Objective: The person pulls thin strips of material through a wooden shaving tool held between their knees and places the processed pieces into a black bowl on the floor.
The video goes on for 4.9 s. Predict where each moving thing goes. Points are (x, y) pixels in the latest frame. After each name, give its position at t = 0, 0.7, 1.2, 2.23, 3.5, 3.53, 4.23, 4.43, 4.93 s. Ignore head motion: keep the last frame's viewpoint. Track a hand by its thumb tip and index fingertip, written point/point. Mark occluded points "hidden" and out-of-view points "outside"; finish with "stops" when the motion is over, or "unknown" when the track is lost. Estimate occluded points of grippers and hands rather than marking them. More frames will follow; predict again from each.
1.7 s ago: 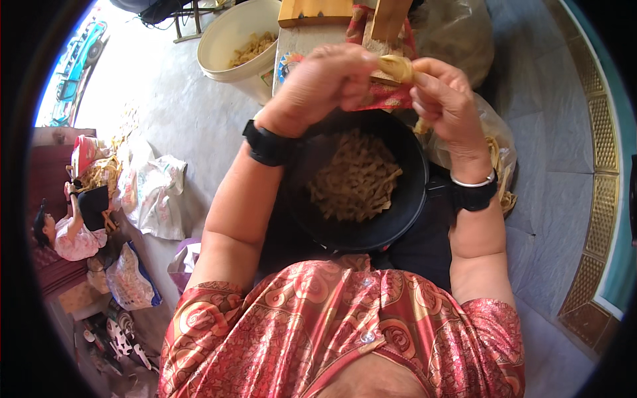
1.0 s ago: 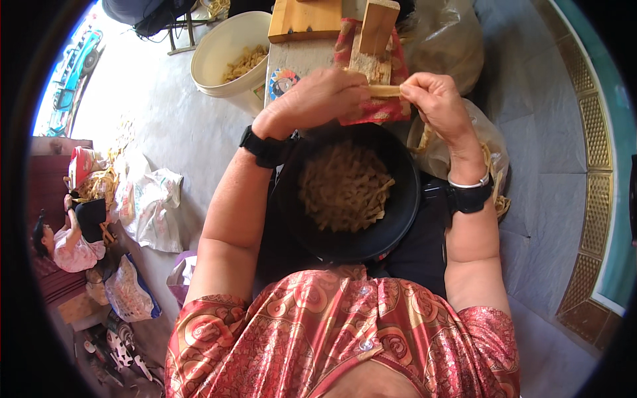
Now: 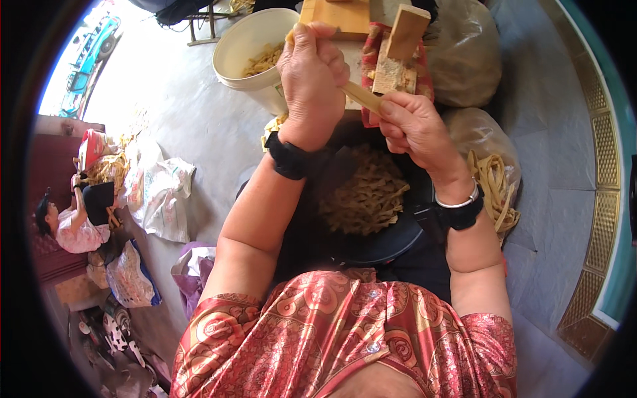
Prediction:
long pale yellow strip: (366, 99) (402, 130) (404, 114) (415, 121) (373, 96) (380, 94) (408, 124) (402, 110) (409, 103)
left hand: (296, 25)/(330, 35) (387, 99)/(391, 90) (386, 91)/(385, 91) (400, 115)/(396, 109) (304, 26)/(327, 40) (331, 37)/(349, 45) (386, 96)/(393, 96) (379, 85)/(379, 87) (401, 99)/(388, 107)
right hand: (382, 98)/(375, 123) (413, 92)/(410, 110) (412, 104)/(405, 103) (418, 102)/(417, 111) (389, 107)/(376, 117) (392, 106)/(379, 113) (409, 100)/(410, 115) (401, 98)/(398, 93) (415, 92)/(407, 98)

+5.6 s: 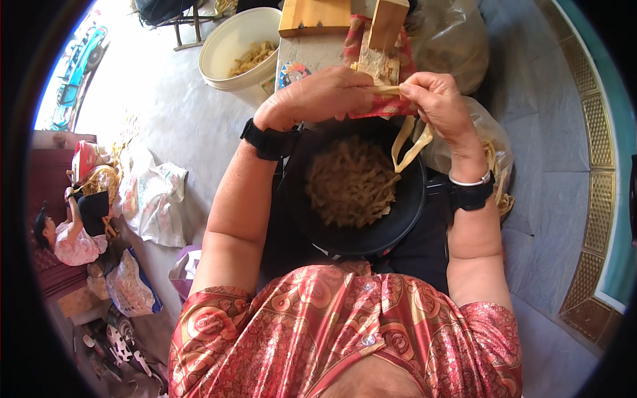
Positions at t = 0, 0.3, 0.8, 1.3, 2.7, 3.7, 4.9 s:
long pale yellow strip: (400, 98) (396, 58) (387, 136) (385, 87) (389, 84) (393, 59) (358, 85)
left hand: (376, 96)/(368, 100) (374, 58)/(364, 58) (363, 52)/(382, 68) (385, 68)/(389, 51) (386, 86)/(374, 104) (374, 61)/(368, 60) (320, 30)/(336, 31)
right hand: (403, 85)/(405, 98) (397, 52)/(401, 61) (381, 72)/(371, 89) (376, 88)/(365, 79) (407, 79)/(394, 81) (403, 55)/(402, 63) (368, 87)/(362, 107)

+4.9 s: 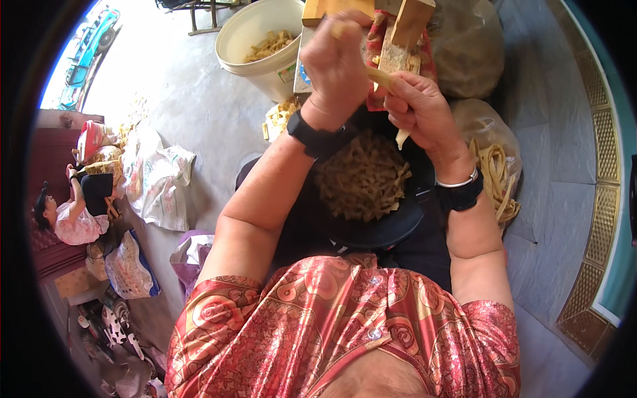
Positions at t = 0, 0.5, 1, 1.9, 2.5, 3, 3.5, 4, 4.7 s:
long pale yellow strip: (380, 78) (410, 73) (411, 83) (424, 82) (418, 113) (447, 139) (453, 152) (429, 156) (422, 82)
left hand: (348, 20)/(363, 23) (394, 84)/(399, 71) (390, 77)/(394, 74) (390, 59)/(376, 72) (426, 100)/(417, 102) (414, 87)/(401, 104) (422, 122)/(413, 116) (407, 52)/(426, 67) (412, 79)/(417, 80)
right hand: (389, 81)/(382, 100) (411, 76)/(402, 85) (407, 83)/(403, 83) (448, 81)/(440, 87) (425, 90)/(421, 98) (463, 93)/(442, 70) (479, 59)/(458, 60) (414, 86)/(410, 104) (418, 88)/(407, 86)

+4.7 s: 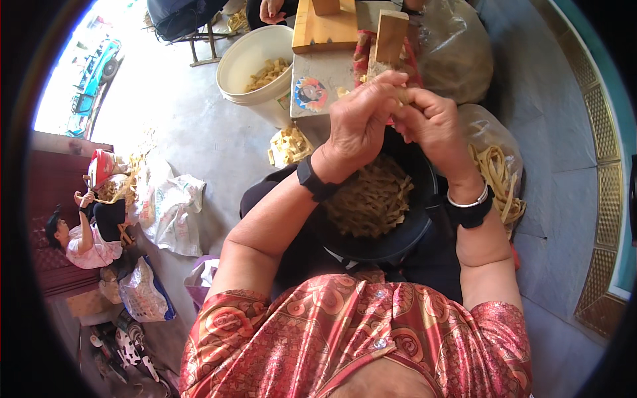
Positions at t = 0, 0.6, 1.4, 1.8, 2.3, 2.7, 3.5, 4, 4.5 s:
long pale yellow strip: (404, 96) (401, 102) (415, 112) (403, 103) (418, 109) (416, 118) (394, 66) (386, 65) hidden
left hand: (393, 94)/(399, 94) (389, 105)/(390, 98) (394, 102)/(392, 98) (400, 115)/(388, 109) (385, 94)/(370, 122) (403, 117)/(394, 98) (381, 68)/(376, 68) (375, 67)/(368, 69) (376, 125)/(373, 122)
right hand: (401, 101)/(391, 101) (405, 95)/(407, 119) (426, 107)/(415, 106) (417, 93)/(403, 100) (453, 97)/(438, 104) (431, 103)/(422, 116) (406, 63)/(407, 68) (398, 68)/(404, 74) (461, 169)/(429, 140)

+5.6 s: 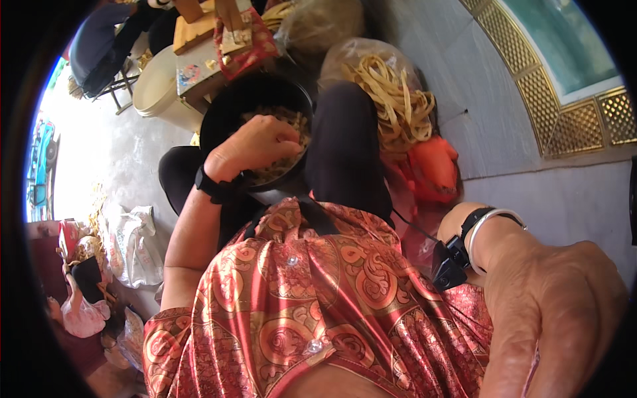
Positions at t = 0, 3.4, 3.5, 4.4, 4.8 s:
long pale yellow strip: hidden outside (193, 4) (211, 20) (208, 46)
left hand: (295, 147)/(293, 142) (185, 7)/(210, 6) (184, 11)/(210, 9) (203, 38)/(209, 22) (194, 48)/(198, 42)
right hand: (568, 380)/(563, 384) outside/(194, 2) (202, 4)/(193, 12) (204, 27)/(204, 33) (212, 35)/(211, 44)

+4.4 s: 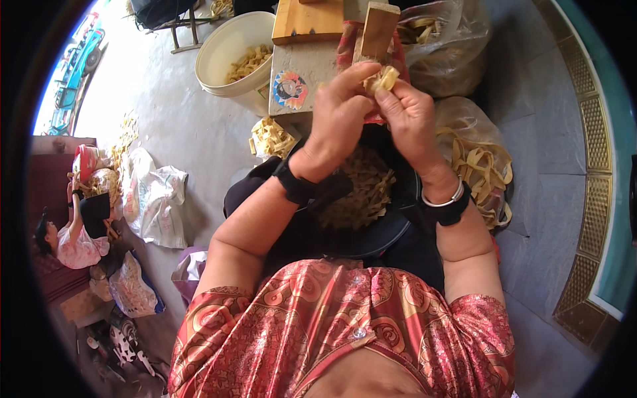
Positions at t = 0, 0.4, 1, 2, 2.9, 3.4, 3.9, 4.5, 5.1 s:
long pale yellow strip: (383, 80) (376, 114) (383, 96) (398, 99) (382, 63) (369, 92) (357, 93) (384, 122) (382, 99)
left hand: (367, 94)/(375, 75) (359, 104)/(366, 102) (376, 106)/(367, 101) (362, 87)/(339, 120) (366, 68)/(353, 67) (368, 80)/(382, 88) (338, 68)/(343, 62) (361, 98)/(363, 98) (372, 101)/(366, 98)
right hand: (378, 89)/(371, 90) (381, 102)/(378, 113) (395, 96)/(386, 91) (417, 98)/(415, 109) (393, 61)/(394, 69) (370, 84)/(363, 98) (366, 96)/(348, 103) (380, 98)/(389, 116) (393, 95)/(384, 93)

